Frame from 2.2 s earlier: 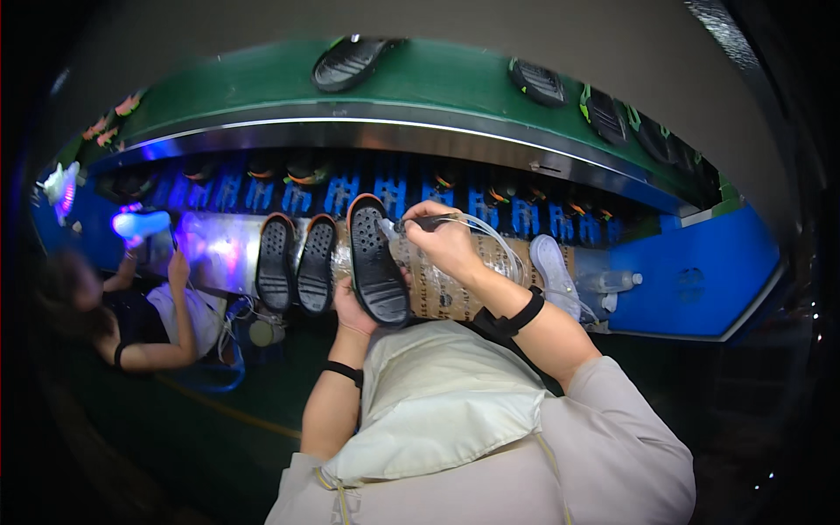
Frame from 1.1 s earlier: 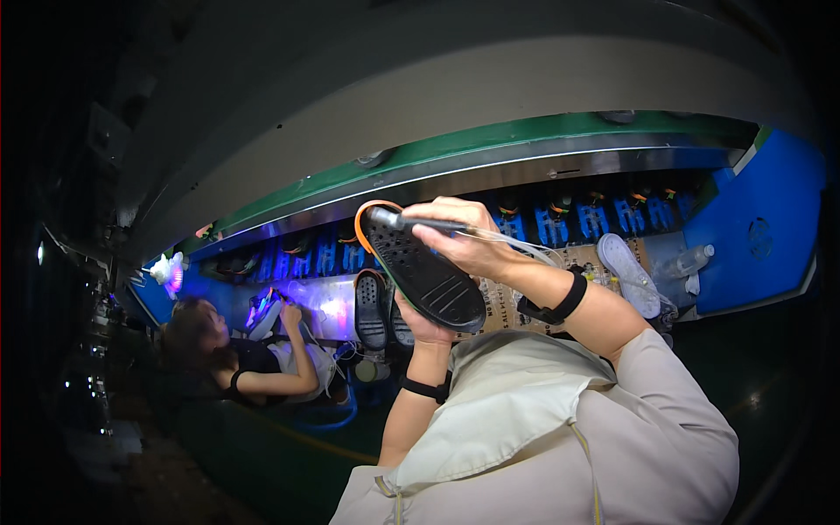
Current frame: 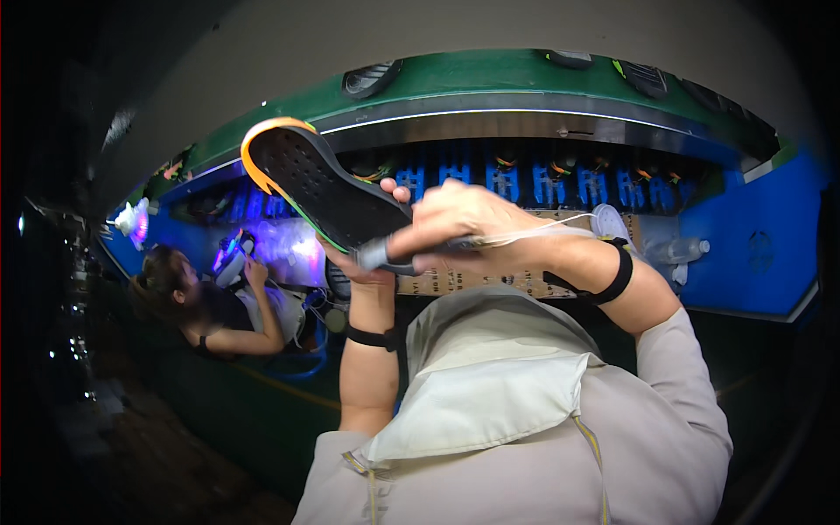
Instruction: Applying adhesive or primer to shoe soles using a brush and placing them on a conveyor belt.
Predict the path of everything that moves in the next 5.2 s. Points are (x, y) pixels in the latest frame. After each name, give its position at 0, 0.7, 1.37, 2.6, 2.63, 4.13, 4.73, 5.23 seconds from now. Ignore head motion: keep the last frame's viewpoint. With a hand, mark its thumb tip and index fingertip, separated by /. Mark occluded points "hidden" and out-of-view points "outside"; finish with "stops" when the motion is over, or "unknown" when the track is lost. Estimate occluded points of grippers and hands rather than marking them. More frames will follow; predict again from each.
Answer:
glue brush with feed tube: (413, 247) (452, 280) (446, 248) (488, 204) (497, 204) (493, 197) (495, 191) (403, 166)
black sole with orange and green trim: (335, 197) (376, 159) (410, 178) (289, 105) stops
black sole with orange and green trim: hidden hidden hidden hidden hidden (257, 161) (337, 208) (419, 217)
left hand: (306, 233)/(361, 176) (323, 168)/(396, 151) (365, 162)/(407, 168) (332, 195)/(347, 184) (340, 207)/(353, 197) (244, 147)/(236, 148) (334, 204)/(349, 186) (364, 210)/(398, 182)
right hand: (430, 274)/(403, 261) (459, 291)/(423, 285) (451, 260)/(421, 249) (494, 219)/(487, 197) (501, 219)/(495, 198) (490, 207)/(490, 193) (502, 192)/(495, 182) (400, 170)/(394, 161)

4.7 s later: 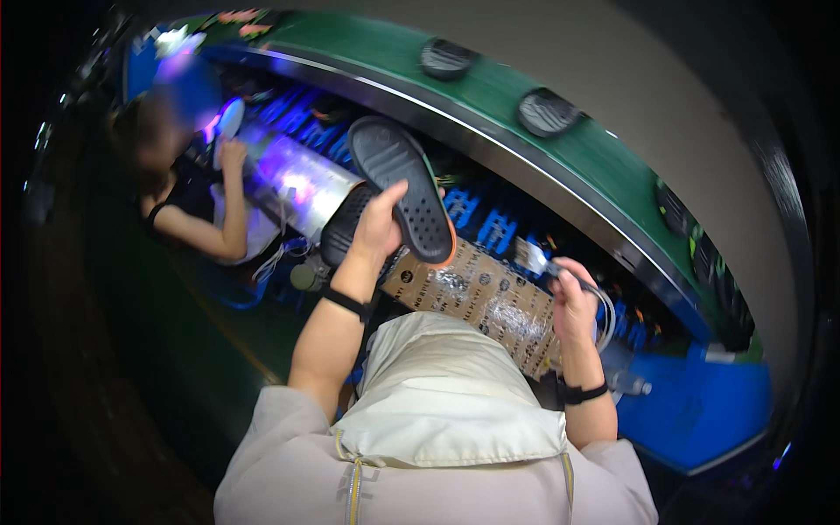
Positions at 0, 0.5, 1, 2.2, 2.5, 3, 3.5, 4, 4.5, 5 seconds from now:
glue brush with feed tube: (554, 269) (516, 206) (540, 248) (508, 300) (512, 292) (504, 292) (498, 308) (510, 281) (489, 213) (477, 267)
black sole with orange and green trim: (403, 188) (479, 250) (477, 241) (442, 182) (451, 183) (530, 221) (501, 227) (415, 284) (449, 250) (438, 227)
left hand: (406, 183)/(427, 174) (435, 211)/(478, 205) (433, 200)/(482, 195) (383, 153)/(481, 165) (387, 140)/(499, 159) (532, 152)/(557, 186) (522, 178)/(519, 212) (397, 265)/(424, 277) (416, 256)/(454, 250) (404, 231)/(448, 223)
right hand: (561, 274)/(557, 262) (513, 209)/(509, 195) (531, 255)/(527, 235) (491, 325)/(487, 302) (495, 322)/(485, 301) (497, 306)/(488, 283) (490, 314)/(476, 297) (507, 280)/(507, 276) (473, 212)/(476, 207) (461, 268)/(460, 251)

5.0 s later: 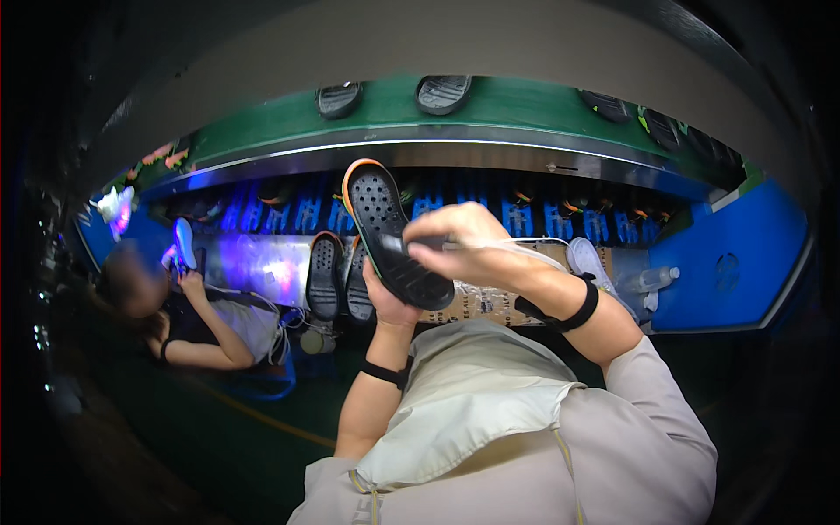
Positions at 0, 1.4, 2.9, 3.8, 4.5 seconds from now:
glue brush with feed tube: (430, 245) (403, 263) (444, 284) (448, 231) (497, 223)
black sole with orange and green trim: (394, 236) (333, 225) (420, 205) (349, 210) hidden
left hand: (367, 255)/(400, 228) (310, 266)/(359, 218) (376, 186)/(412, 193) (293, 209)/(354, 196) (218, 153)/(200, 148)
right hand: (417, 253)/(410, 240) (408, 297)/(385, 286) (457, 305)/(428, 293) (449, 250)/(437, 225) (496, 234)/(492, 218)

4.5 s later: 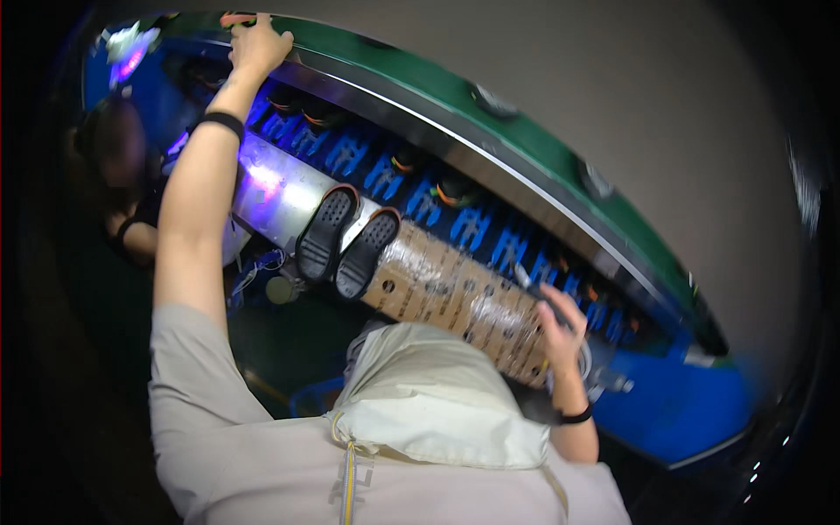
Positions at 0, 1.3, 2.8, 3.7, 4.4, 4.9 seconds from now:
glue brush with feed tube: (543, 297) (532, 273) (536, 281) (478, 272) (506, 278) (484, 328)
black sole with orange and green trim: hidden hidden (353, 182) (450, 273) (460, 282) (449, 260)
left hand: (276, 39)/(257, 21) outside (354, 187)/(371, 168) (405, 240)/(451, 230) (422, 254)/(471, 243) (402, 228)/(464, 227)
right hand: (537, 306)/(541, 289) (526, 277)/(528, 265) (546, 286)/(542, 275) (469, 281)/(469, 263) (502, 286)/(495, 266) (485, 327)/(477, 311)

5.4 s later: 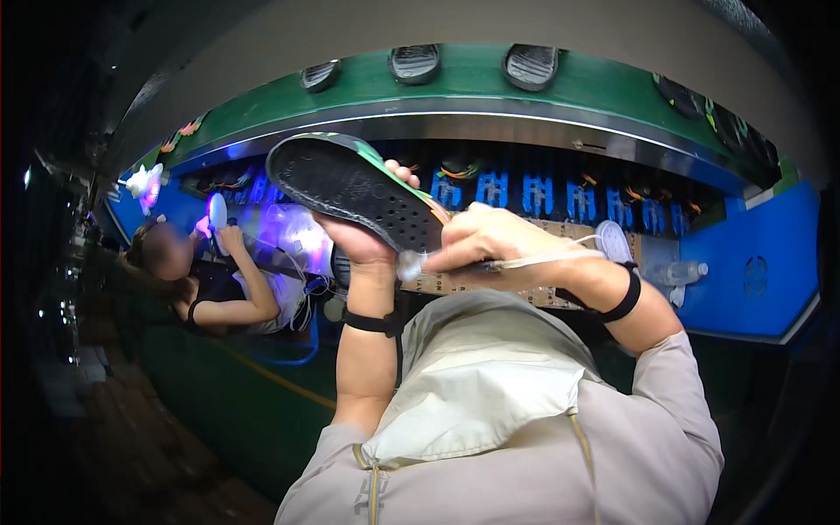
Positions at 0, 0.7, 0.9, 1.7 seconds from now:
glue brush with feed tube: (453, 265) (468, 225) (484, 237) (465, 256)
black sole with orange and green trim: (357, 194) (409, 147) (449, 149) (431, 179)
left hand: (308, 197)/(379, 159) (338, 121)/(431, 107) (396, 99)/(452, 104) (403, 134)/(438, 158)
right hand: (455, 281)/(430, 267) (473, 259)/(446, 241) (478, 253)/(451, 232) (469, 269)/(446, 261)

